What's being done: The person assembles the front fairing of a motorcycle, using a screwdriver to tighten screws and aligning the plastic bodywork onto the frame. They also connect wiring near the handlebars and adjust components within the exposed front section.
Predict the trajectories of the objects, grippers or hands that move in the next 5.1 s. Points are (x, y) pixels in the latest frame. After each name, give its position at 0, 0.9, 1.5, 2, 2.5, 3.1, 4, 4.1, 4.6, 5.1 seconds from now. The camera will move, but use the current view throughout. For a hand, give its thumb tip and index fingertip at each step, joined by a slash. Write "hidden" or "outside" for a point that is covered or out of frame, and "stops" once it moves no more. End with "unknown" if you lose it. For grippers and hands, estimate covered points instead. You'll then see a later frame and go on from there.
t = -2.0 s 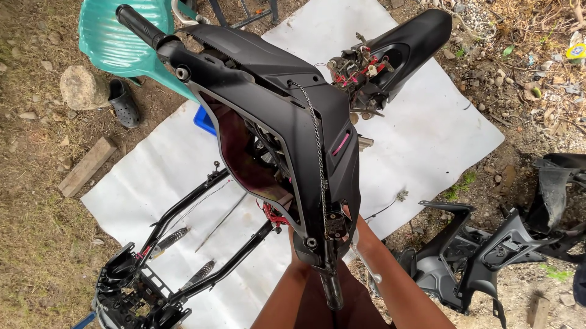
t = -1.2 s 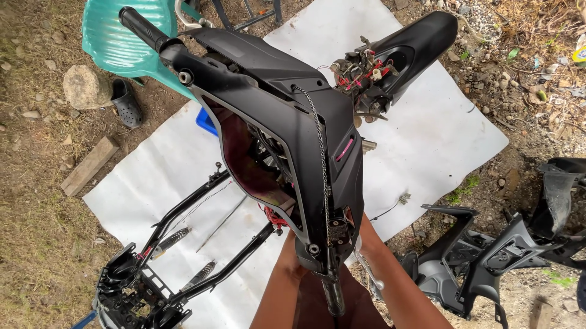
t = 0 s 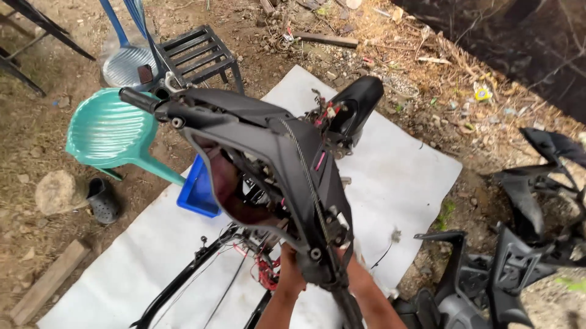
black-handled ratchet driver: hidden hidden (339, 234) (339, 233) (334, 237) (338, 236) (338, 248) (338, 248) (336, 241) (337, 239)
handlebar assembly with black rear cover: (261, 169) (277, 158) (283, 173) (285, 174) (286, 176) (287, 179) (290, 180) (290, 180) (290, 177) (292, 174)
left hand: (313, 246)/(312, 237) (330, 241)/(332, 237) (329, 234)/(331, 227) (332, 228)/(330, 224) (331, 232)/(335, 229) (333, 235)/(336, 228) (328, 225)/(336, 222) stops
right hand: (332, 245)/(326, 248) (351, 224)/(347, 221) (340, 221)/(336, 222) (340, 221)/(338, 222) (338, 222)/(336, 223) (342, 221)/(341, 222) (341, 233)/(339, 231) (341, 234)/(339, 231) (342, 225)/(339, 227) (343, 222)/(340, 222)

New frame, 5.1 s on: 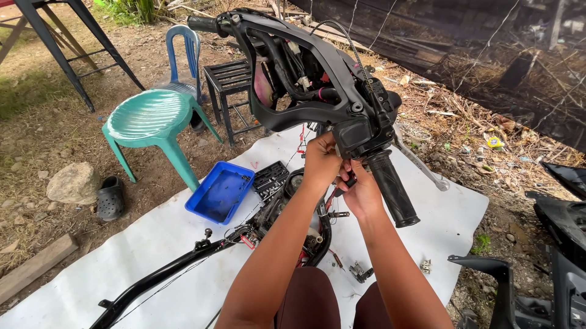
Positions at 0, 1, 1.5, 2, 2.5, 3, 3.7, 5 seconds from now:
left hand: (338, 161)/(352, 144) (347, 149)/(352, 145) (348, 147)/(352, 143) (343, 153)/(353, 142) (351, 150)/(355, 143) (347, 151)/(353, 145) (346, 160)/(356, 144) (349, 157)/(355, 138)

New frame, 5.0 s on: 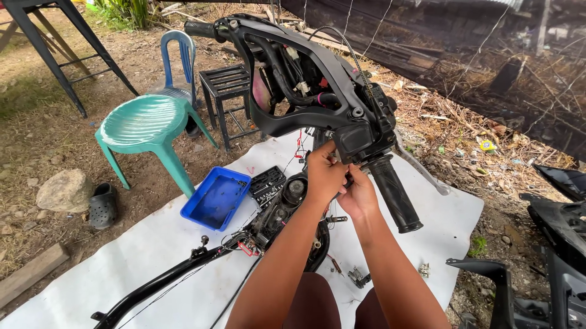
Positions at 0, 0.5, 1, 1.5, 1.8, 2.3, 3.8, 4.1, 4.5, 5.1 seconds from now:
black-handled ratchet driver: (348, 181) (346, 180) (349, 179) (343, 195) (345, 191) (342, 195) (344, 195) (347, 186) (341, 197) (346, 188)
left hand: (345, 162)/(351, 143) (342, 160)/(349, 141) (346, 158)/(352, 143) (343, 160)/(350, 152) (346, 159)/(347, 156) (346, 160)/(348, 154) (349, 163)/(348, 159) (348, 157)/(350, 149) (344, 159)/(343, 160) (346, 159)/(343, 160)
right hand: (352, 162)/(346, 163) (348, 162)/(345, 165) (351, 161)/(347, 158) (356, 165)/(348, 171) (357, 168)/(349, 168) (359, 167)/(354, 178) (355, 166)/(346, 171) (352, 170)/(350, 171) (350, 167)/(343, 172) (350, 165)/(341, 164)

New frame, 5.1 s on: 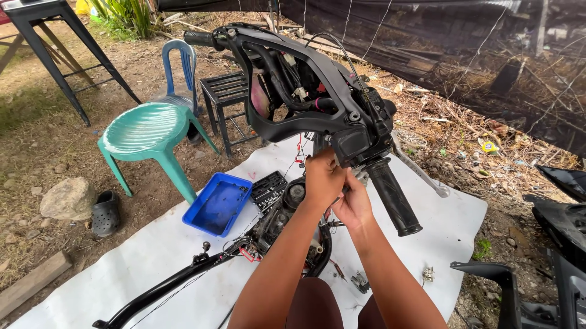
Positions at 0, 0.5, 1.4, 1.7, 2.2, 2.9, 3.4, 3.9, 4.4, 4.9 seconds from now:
left hand: (342, 161)/(340, 162) (341, 159)/(342, 149) (343, 157)/(342, 153) (341, 159)/(344, 156) (341, 156)/(342, 152) (341, 157)/(344, 147) (337, 162)/(344, 149) (340, 165)/(344, 145) (340, 159)/(344, 147) (342, 160)/(349, 153)
right hand: (347, 167)/(338, 166) (347, 166)/(341, 168) (351, 169)/(345, 169) (350, 167)/(348, 174) (352, 167)/(346, 170) (353, 166)/(346, 165) (349, 166)/(345, 164) (353, 163)/(348, 157) (353, 166)/(349, 170) (354, 169)/(352, 173)

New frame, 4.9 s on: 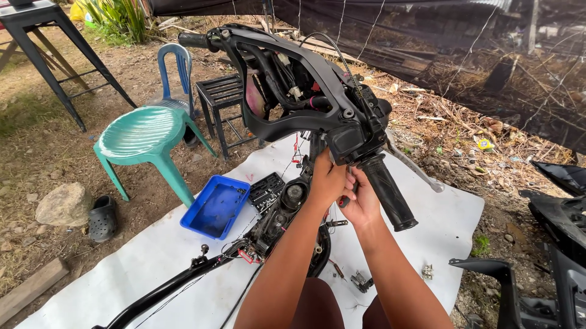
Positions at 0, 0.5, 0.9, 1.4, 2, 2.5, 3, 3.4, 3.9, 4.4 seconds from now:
black-handled ratchet driver: (345, 197) (344, 197) (301, 220) (248, 249) (266, 248) (320, 234) (487, 96) (445, 49) (411, 90) (423, 62)
black front handlebar fairing: (339, 72) (339, 72) (339, 72) (339, 72) (339, 72) (339, 72) (339, 72) (355, 5) (345, 52) (349, 27)
handlebar assembly with black rear cover: (295, 86) (301, 82) (312, 98) (312, 98) (312, 98) (312, 98) (312, 98) (292, 108) (289, 125) (278, 133)
left hand: (342, 159)/(350, 152) (335, 161)/(345, 161) (275, 190)/(284, 190) (225, 241)/(226, 241) (206, 235)/(193, 230) (257, 225)/(264, 222) (340, 53)/(330, 39) outside (374, 17)/(346, 2) (363, 32)/(338, 16)
right hand: (355, 168)/(352, 172) (348, 180)/(345, 173) (304, 210)/(296, 211) (245, 244)/(241, 244) (263, 242)/(257, 242) (319, 217)/(322, 229) (458, 78)/(433, 92) (414, 47)/(409, 66) (397, 93)/(393, 102) (410, 63)/(417, 71)

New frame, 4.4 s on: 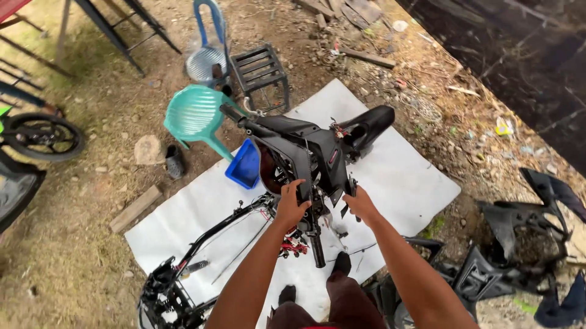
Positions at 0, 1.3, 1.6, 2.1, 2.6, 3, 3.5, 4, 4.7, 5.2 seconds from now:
black-handled ratchet driver: (352, 192) (351, 178) (350, 178) (346, 182) (348, 181) (353, 174) (351, 168) (348, 179) (351, 175) (350, 171)
black front handlebar fairing: (322, 148) (317, 138) (319, 142) (322, 144) (323, 143) (322, 138) stops
left hand: (309, 202)/(303, 181) (312, 183)/(307, 186) (307, 153)/(305, 150) (292, 126)/(279, 130) (289, 131)/(283, 129) (290, 129)/(285, 126) (291, 129)/(284, 124) (292, 134)/(289, 127) (278, 131)/(279, 126) (260, 124)/(258, 115)
right hand: (343, 194)/(348, 195) (337, 182)/(346, 186) (336, 182)/(344, 183) (338, 184)/(342, 180) (341, 183)/(345, 179) (347, 178)/(351, 181) (345, 172)/(351, 165) (341, 182)/(348, 176) (343, 176)/(346, 172) (338, 178)/(346, 173)

